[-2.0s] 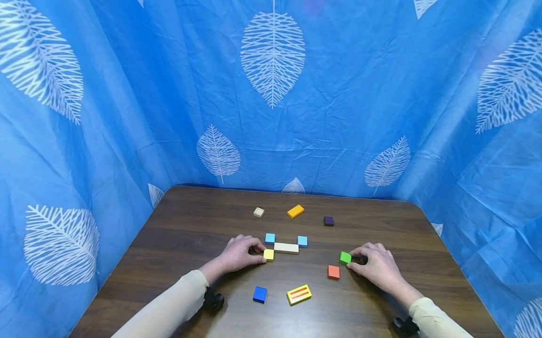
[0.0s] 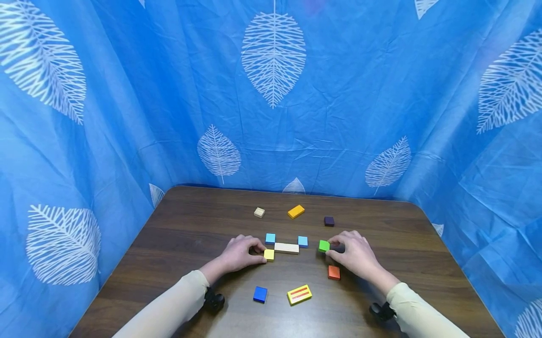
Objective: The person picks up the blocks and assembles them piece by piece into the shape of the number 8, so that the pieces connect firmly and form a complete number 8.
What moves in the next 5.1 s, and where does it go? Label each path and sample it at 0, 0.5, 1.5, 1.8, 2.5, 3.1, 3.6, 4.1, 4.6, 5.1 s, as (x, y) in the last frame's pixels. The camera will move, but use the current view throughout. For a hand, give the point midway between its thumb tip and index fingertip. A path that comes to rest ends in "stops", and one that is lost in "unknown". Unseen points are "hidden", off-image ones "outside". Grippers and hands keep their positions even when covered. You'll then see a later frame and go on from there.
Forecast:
green square block: (324, 246) (312, 249) (304, 258) stops
right hand: (330, 250) (317, 253) (310, 262) stops

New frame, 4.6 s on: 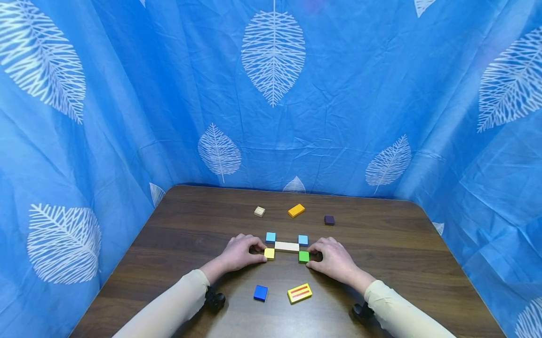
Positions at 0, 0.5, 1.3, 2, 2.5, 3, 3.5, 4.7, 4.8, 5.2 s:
red-orange square block: hidden hidden (334, 271) (334, 271) (334, 271) (334, 271) (334, 271) (333, 258) (332, 257) (321, 256)
right hand: (309, 261) (310, 261) (329, 254) (336, 269) (337, 272) (339, 274) (339, 273) (338, 261) (336, 260) (327, 260)

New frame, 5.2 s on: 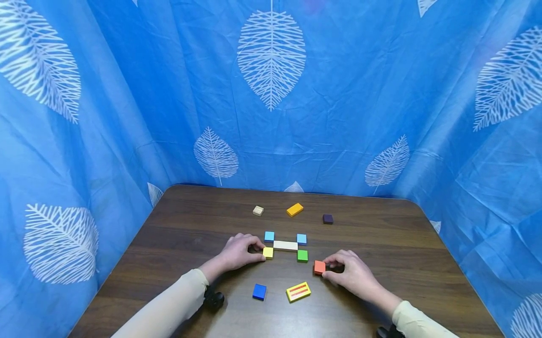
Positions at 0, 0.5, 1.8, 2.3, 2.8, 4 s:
red-orange square block: (319, 267) (306, 268) (298, 280) stops
right hand: (325, 271) (312, 272) (303, 286) stops

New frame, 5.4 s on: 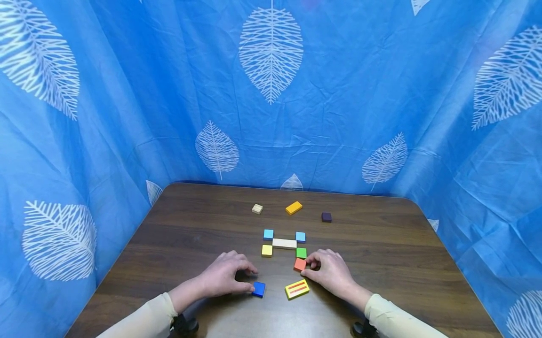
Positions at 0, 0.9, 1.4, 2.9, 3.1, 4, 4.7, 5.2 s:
dark blue square block: (258, 289) (258, 289) (258, 289) (269, 268) (269, 266) stops
left hand: (257, 284) (258, 292) (256, 292) (265, 273) stops

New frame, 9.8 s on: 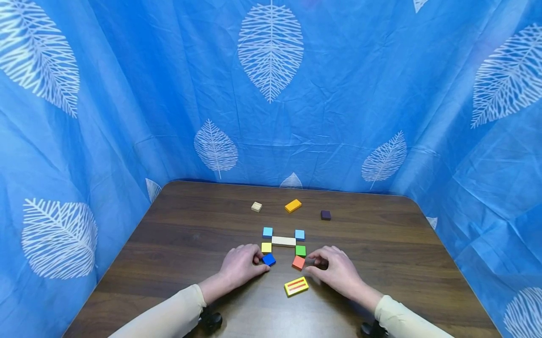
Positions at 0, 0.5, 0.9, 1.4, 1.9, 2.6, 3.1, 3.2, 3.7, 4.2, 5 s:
yellow rectangular block with red stripes: (296, 286) (296, 286) (296, 287) (294, 285) (290, 274) (285, 272) stops
right hand: (308, 267) (307, 283) (305, 286) (304, 287) (302, 279) (296, 278) (296, 277) (295, 277) (290, 275) stops

